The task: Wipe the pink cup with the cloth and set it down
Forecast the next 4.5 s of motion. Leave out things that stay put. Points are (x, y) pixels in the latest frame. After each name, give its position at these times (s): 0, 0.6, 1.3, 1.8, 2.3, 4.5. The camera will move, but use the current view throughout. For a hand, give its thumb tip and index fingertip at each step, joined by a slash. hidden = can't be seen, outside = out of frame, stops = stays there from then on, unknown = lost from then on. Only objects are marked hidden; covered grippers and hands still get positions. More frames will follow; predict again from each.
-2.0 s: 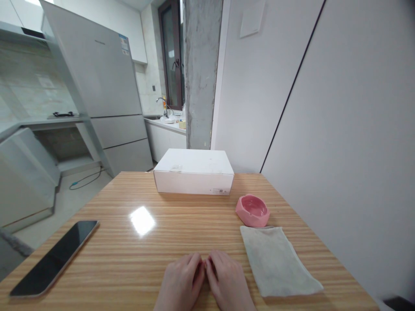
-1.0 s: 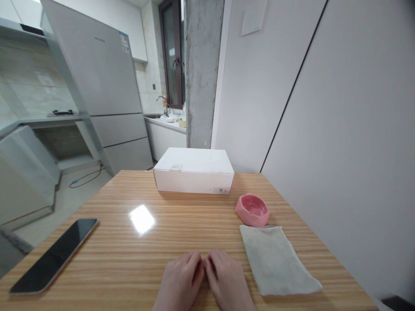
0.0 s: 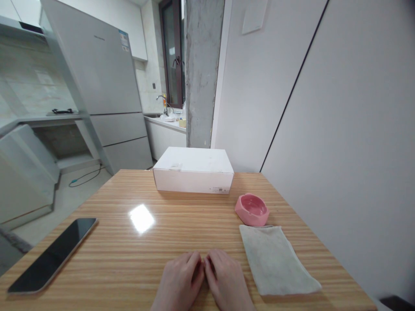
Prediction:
pink faceted cup: (252, 210) (252, 210) (252, 210) (254, 211) (231, 206) (143, 200)
light gray cloth: (276, 259) (276, 259) (276, 259) (275, 255) (275, 244) (123, 262)
left hand: (197, 263)/(200, 271) (196, 264)/(199, 272) (233, 238)/(238, 236) (246, 202)/(241, 205) (221, 191)/(220, 199) (99, 258)/(102, 248)
right hand: (209, 258)/(208, 270) (211, 255)/(209, 267) (238, 265)/(241, 253) (260, 272)/(256, 250) (282, 247)/(277, 263) (236, 270)/(231, 262)

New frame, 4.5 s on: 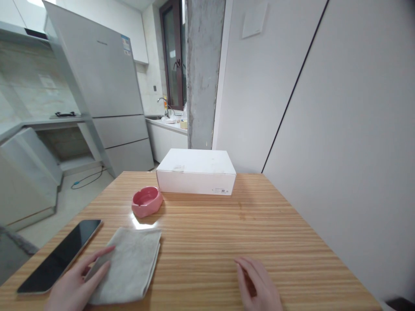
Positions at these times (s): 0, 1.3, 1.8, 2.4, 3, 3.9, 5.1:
left hand: (105, 260)/(107, 250) (199, 260)/(204, 265) (200, 258)/(205, 264) (199, 260)/(204, 265) (201, 260)/(207, 264) stops
right hand: (241, 271)/(235, 262) (209, 256)/(209, 266) stops

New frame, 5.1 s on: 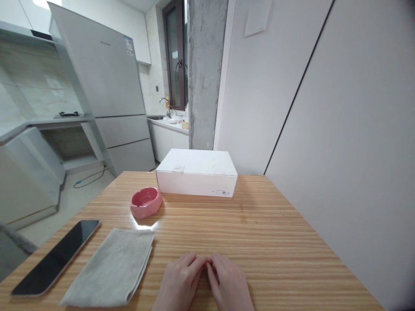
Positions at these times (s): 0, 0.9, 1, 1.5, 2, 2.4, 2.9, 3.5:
left hand: (199, 264)/(207, 266) (199, 265)/(207, 267) (200, 265)/(207, 268) (199, 264)/(206, 267) (199, 265)/(208, 266) (200, 264)/(206, 268) (199, 265)/(207, 267) (155, 204)/(141, 187)

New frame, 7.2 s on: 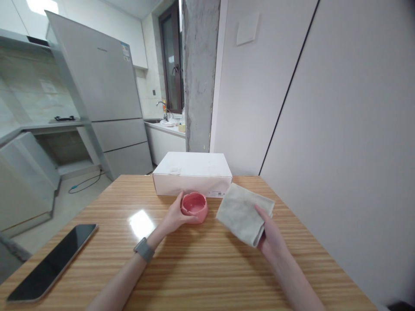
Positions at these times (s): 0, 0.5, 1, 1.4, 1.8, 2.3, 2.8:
pink faceted cup: (194, 207) (205, 211) (205, 221) (191, 221) (190, 224) (200, 212) (190, 226)
light gray cloth: (244, 213) (221, 195) (218, 208) (203, 220) (202, 222) (214, 210) (203, 227)
left hand: (198, 216)/(192, 195) (199, 204)/(197, 198) (194, 205)/(205, 206) (187, 200)/(197, 209) (191, 202)/(202, 211) (196, 210)/(202, 201) (192, 205)/(199, 215)
right hand: (251, 204)/(246, 203) (220, 199)/(215, 196) (217, 219)/(215, 211) (201, 244)/(190, 229) (200, 241)/(194, 232) (208, 221)/(204, 222) (197, 244)/(190, 233)

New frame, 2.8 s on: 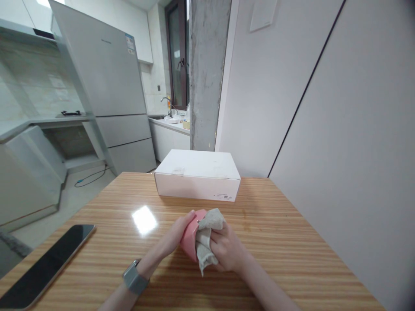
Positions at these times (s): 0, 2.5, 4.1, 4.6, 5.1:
pink faceted cup: (194, 234) (198, 230) (202, 227) (204, 224) (198, 232)
light gray cloth: (208, 236) (213, 235) (217, 234) (219, 231) (212, 241)
left hand: (196, 211)/(203, 222) (194, 209)/(206, 219) (199, 214)/(207, 212) (198, 217)/(206, 213) (196, 213)/(207, 223)
right hand: (201, 258)/(194, 243) (207, 255)/(198, 241) (211, 250)/(204, 240) (211, 246)/(206, 236) (207, 255)/(201, 248)

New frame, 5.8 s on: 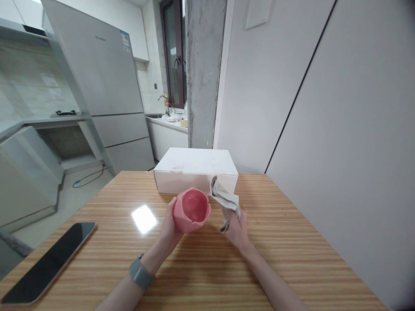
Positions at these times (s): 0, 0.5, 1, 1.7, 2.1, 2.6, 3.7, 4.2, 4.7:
pink faceted cup: (192, 211) (202, 223) (197, 212) (210, 224) (203, 212) (210, 225) (212, 229) (207, 214) (212, 225)
light gray cloth: (226, 202) (218, 207) (214, 207) (223, 203) (219, 203) (222, 203) stops
left hand: (179, 196)/(192, 194) (191, 203)/(207, 210) (186, 201)/(197, 198) (198, 207)/(209, 211) (200, 211)/(195, 200) (196, 207)/(207, 209) (199, 211)/(205, 214) (198, 208)/(199, 205) (198, 210)/(206, 214)
right hand: (228, 206)/(221, 204) (216, 205)/(209, 207) (216, 212)/(208, 212) (228, 197)/(220, 195) (222, 204)/(216, 200) (228, 200)/(222, 198) (228, 198)/(221, 197) (227, 203)/(219, 198) (230, 198)/(222, 197)

